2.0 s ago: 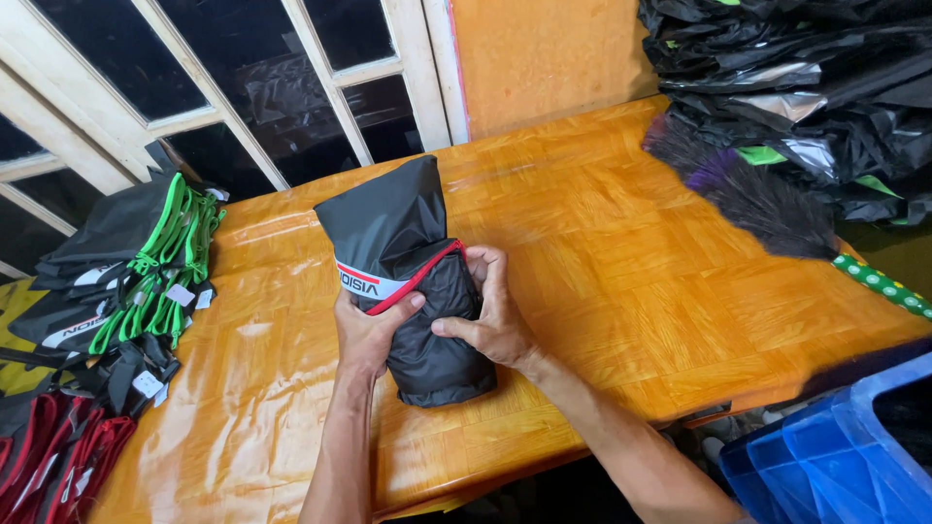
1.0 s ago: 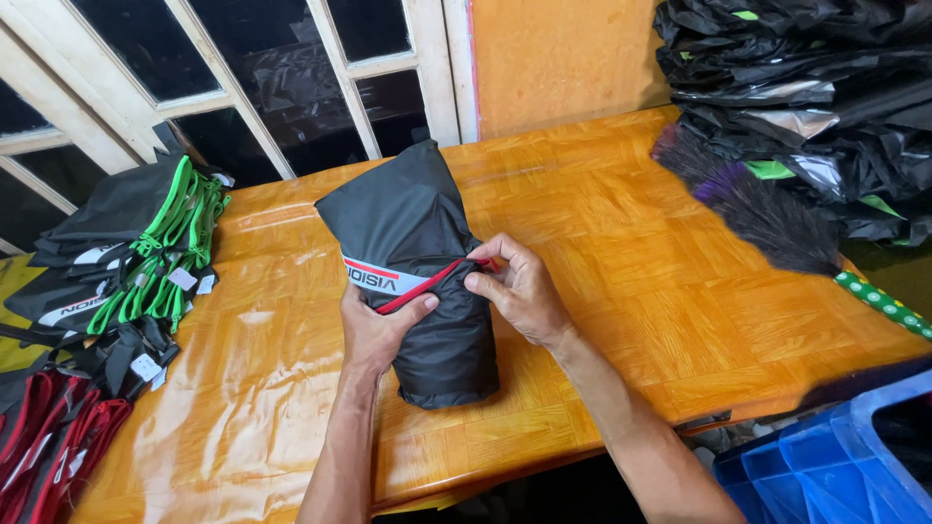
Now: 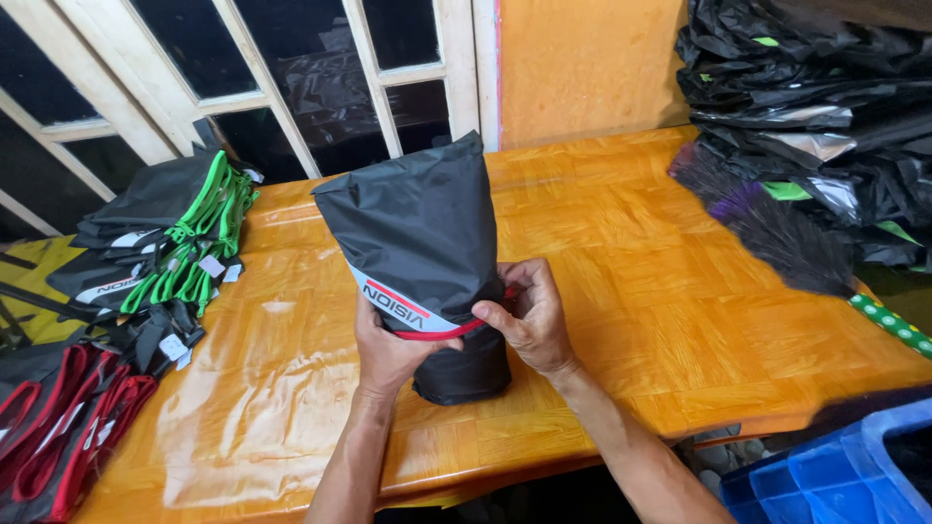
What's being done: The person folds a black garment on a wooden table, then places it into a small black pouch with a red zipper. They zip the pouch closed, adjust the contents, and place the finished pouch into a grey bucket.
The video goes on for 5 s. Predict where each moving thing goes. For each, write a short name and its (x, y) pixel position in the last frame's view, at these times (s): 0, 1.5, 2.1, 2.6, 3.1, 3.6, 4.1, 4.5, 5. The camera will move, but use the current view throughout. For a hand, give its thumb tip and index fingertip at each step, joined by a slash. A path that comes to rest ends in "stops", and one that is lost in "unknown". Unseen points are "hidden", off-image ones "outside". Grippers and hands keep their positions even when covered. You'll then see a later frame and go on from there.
black pouch with red zipper: (414, 240) (441, 354) (456, 397) (436, 411) (427, 367) (385, 376) (387, 371) (376, 360) (384, 365)
folded black garment: (460, 364) hidden hidden (436, 315) (460, 332) (459, 365) hidden hidden hidden
left hand: (463, 342)/(399, 279) (419, 426)/(416, 351) (429, 394)/(427, 331) (422, 373)/(366, 341) (441, 385)/(413, 290) (465, 354)/(447, 247) (426, 352)/(427, 316) (424, 349)/(425, 309) (434, 361)/(437, 316)
right hand: (477, 303)/(511, 283) (477, 429)/(482, 342) (497, 358)/(483, 326) (469, 369)/(488, 323) (449, 412)/(478, 340) (461, 391)/(466, 377) (442, 396)/(432, 371) (439, 383)/(422, 380) (454, 333)/(449, 322)

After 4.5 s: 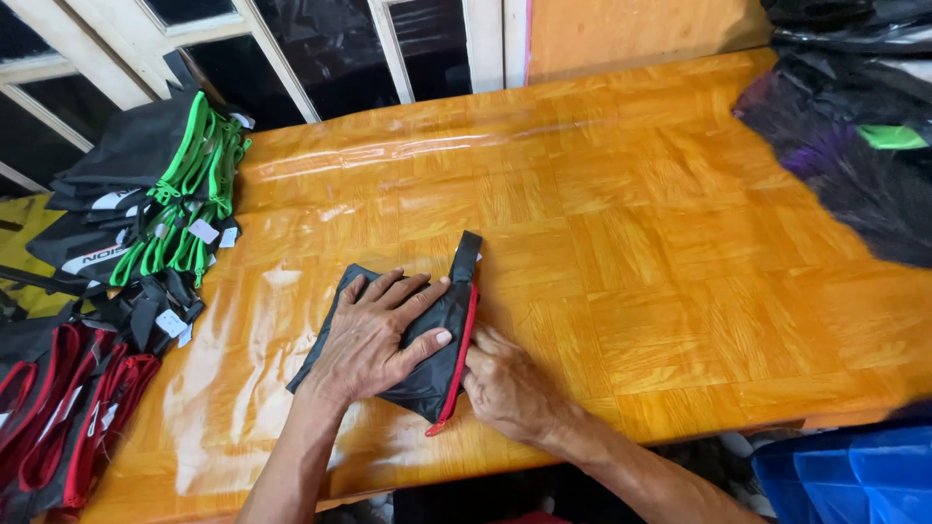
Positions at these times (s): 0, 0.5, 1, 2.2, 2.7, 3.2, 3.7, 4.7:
black pouch with red zipper: (393, 344) (402, 345) (406, 342) (464, 312) (477, 293) (478, 289) (461, 294) (451, 312)
left hand: (448, 333)/(447, 283) (460, 348)/(462, 292) (466, 344)/(469, 288) (543, 320)/(527, 244) (445, 268)/(427, 272) (439, 323)/(398, 273) (446, 317)/(423, 266) (522, 313)/(521, 259)
right hand: (465, 367)/(446, 362) (478, 303)/(472, 293) (490, 307)/(477, 298) (528, 253)/(521, 237) (555, 247)/(547, 230) (551, 249)/(533, 231) (524, 242)/(511, 246) (512, 318)/(514, 316)

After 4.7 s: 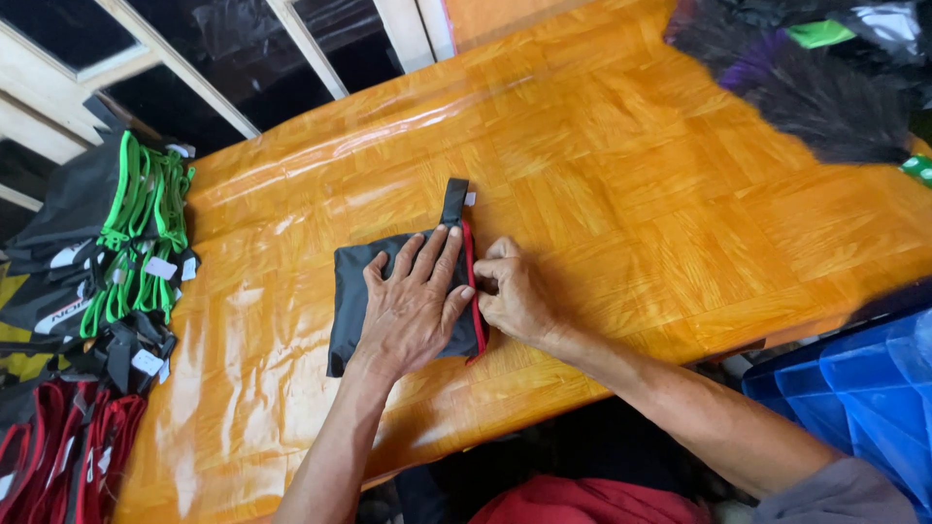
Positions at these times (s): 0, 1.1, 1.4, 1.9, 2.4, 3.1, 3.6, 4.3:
black pouch with red zipper: (405, 298) (411, 296) (411, 295) (419, 296) (423, 295) (426, 296) (412, 294) (412, 292)
folded black garment: hidden hidden hidden (492, 291) (494, 291) (493, 295) (486, 273) (483, 286)
left hand: (468, 287)/(459, 233) (482, 296)/(469, 279) (484, 307)/(480, 301) (482, 367)/(473, 339) (463, 362)/(471, 357) (465, 363)/(468, 360) (453, 362)/(453, 380) (459, 359)/(456, 369)
right hand: (473, 292)/(474, 290) (469, 369)/(487, 338) (497, 357)/(495, 343) (494, 353)/(501, 345) (493, 354)/(504, 357) (505, 333)/(501, 332) (481, 326)/(487, 334) (479, 356)/(486, 346)

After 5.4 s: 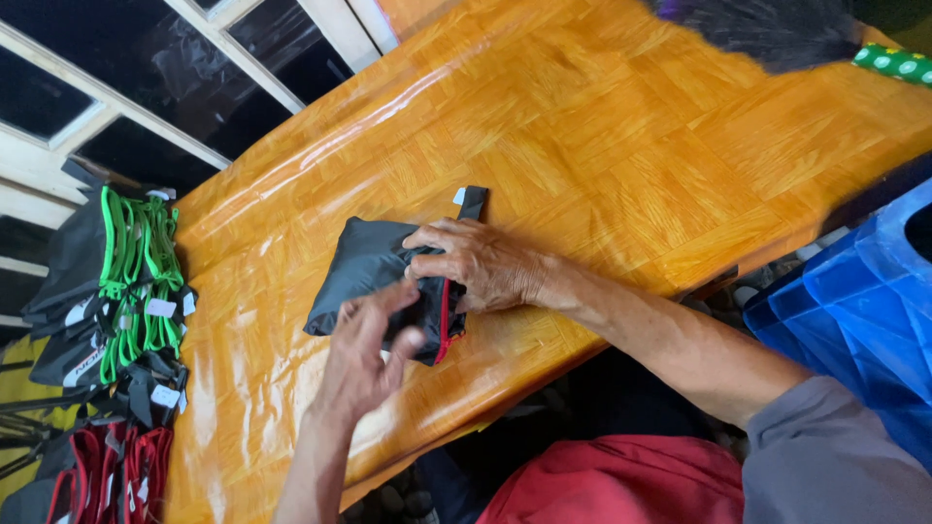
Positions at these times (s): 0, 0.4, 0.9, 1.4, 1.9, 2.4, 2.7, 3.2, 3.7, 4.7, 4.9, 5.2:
black pouch with red zipper: (387, 284) (373, 288) (363, 284) (370, 280) (370, 282) (367, 278) (369, 279) (367, 278) (365, 277) (357, 287) stops
left hand: (421, 334)/(416, 300) (421, 297)/(411, 246) (426, 298)/(392, 240) (438, 303)/(401, 241) (427, 299)/(404, 245) (434, 298)/(405, 243) (428, 299)/(403, 246) (429, 297)/(408, 248) (439, 368)/(424, 308) (429, 339)/(416, 332) (419, 339)/(410, 342) (414, 345)/(403, 363)
right hand: (447, 313)/(413, 278) (430, 310)/(410, 282) (445, 320)/(399, 276) (429, 305)/(409, 266) (432, 310)/(405, 269) (447, 326)/(435, 271) (427, 355)/(436, 348) (435, 336)/(445, 335) (434, 343)/(443, 340) (430, 320)/(443, 326) (425, 323)/(439, 331) (421, 330)/(423, 329)

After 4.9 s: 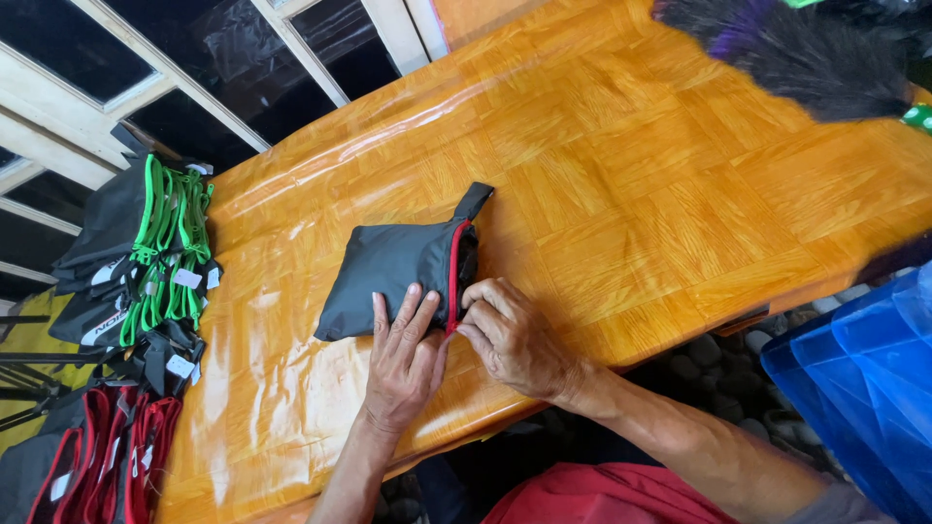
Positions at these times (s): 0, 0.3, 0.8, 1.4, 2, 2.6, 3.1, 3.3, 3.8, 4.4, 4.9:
black pouch with red zipper: (398, 278) (400, 280) (397, 282) (393, 295) (396, 288) (391, 284) (390, 285) (388, 285) (388, 284) (385, 284) (373, 290)
folded black garment: (466, 259) (467, 264) (468, 266) hidden hidden hidden hidden hidden hidden hidden (438, 260)
left hand: (451, 335)/(441, 338) (447, 340)/(435, 356) (439, 348)/(433, 363) (439, 271)/(441, 233) (452, 262)/(461, 224) (456, 261)/(456, 219) (455, 260)/(456, 222) (454, 260)/(456, 221) (450, 259)/(451, 220) (437, 264)/(420, 268) (410, 344)/(391, 328)
right hand: (460, 320)/(472, 330) (459, 326)/(460, 326) (460, 322)/(463, 324) (458, 334)/(465, 336) (488, 314)/(471, 316) (489, 320)/(463, 311) (479, 325)/(463, 306) (485, 321)/(477, 316) (454, 334)/(462, 319) (454, 313)/(462, 321) (410, 324)/(426, 325)

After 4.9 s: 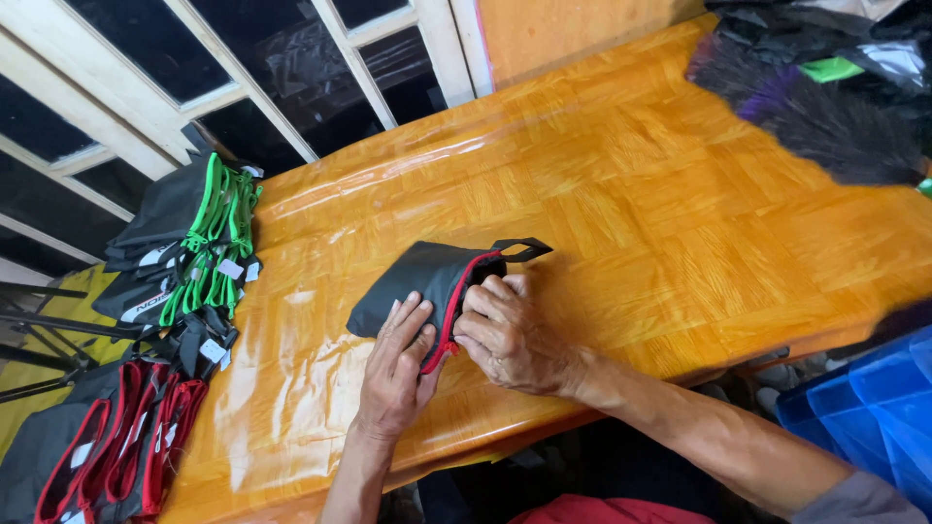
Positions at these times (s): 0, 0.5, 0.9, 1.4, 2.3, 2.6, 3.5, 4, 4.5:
black pouch with red zipper: (422, 297) (435, 293) (422, 290) (425, 281) (464, 292) (464, 293) (452, 311) stops
folded black garment: (484, 277) (450, 260) (442, 252) (451, 247) hidden hidden hidden hidden hidden
left hand: (448, 352)/(434, 334) (409, 324)/(405, 314) (386, 320)/(385, 323) (424, 332)/(419, 336) (510, 341)/(506, 344) (509, 340)/(504, 350) (515, 280)/(522, 248) (511, 275)/(521, 246) (523, 281)/(525, 251)
right hand: (453, 332)/(467, 335) (422, 332)/(428, 315) (406, 322)/(403, 308) (437, 319)/(433, 312) (511, 335)/(516, 328) (518, 333)/(517, 325) (534, 318)/(519, 302) (513, 323)/(493, 304) (528, 307)/(525, 298)

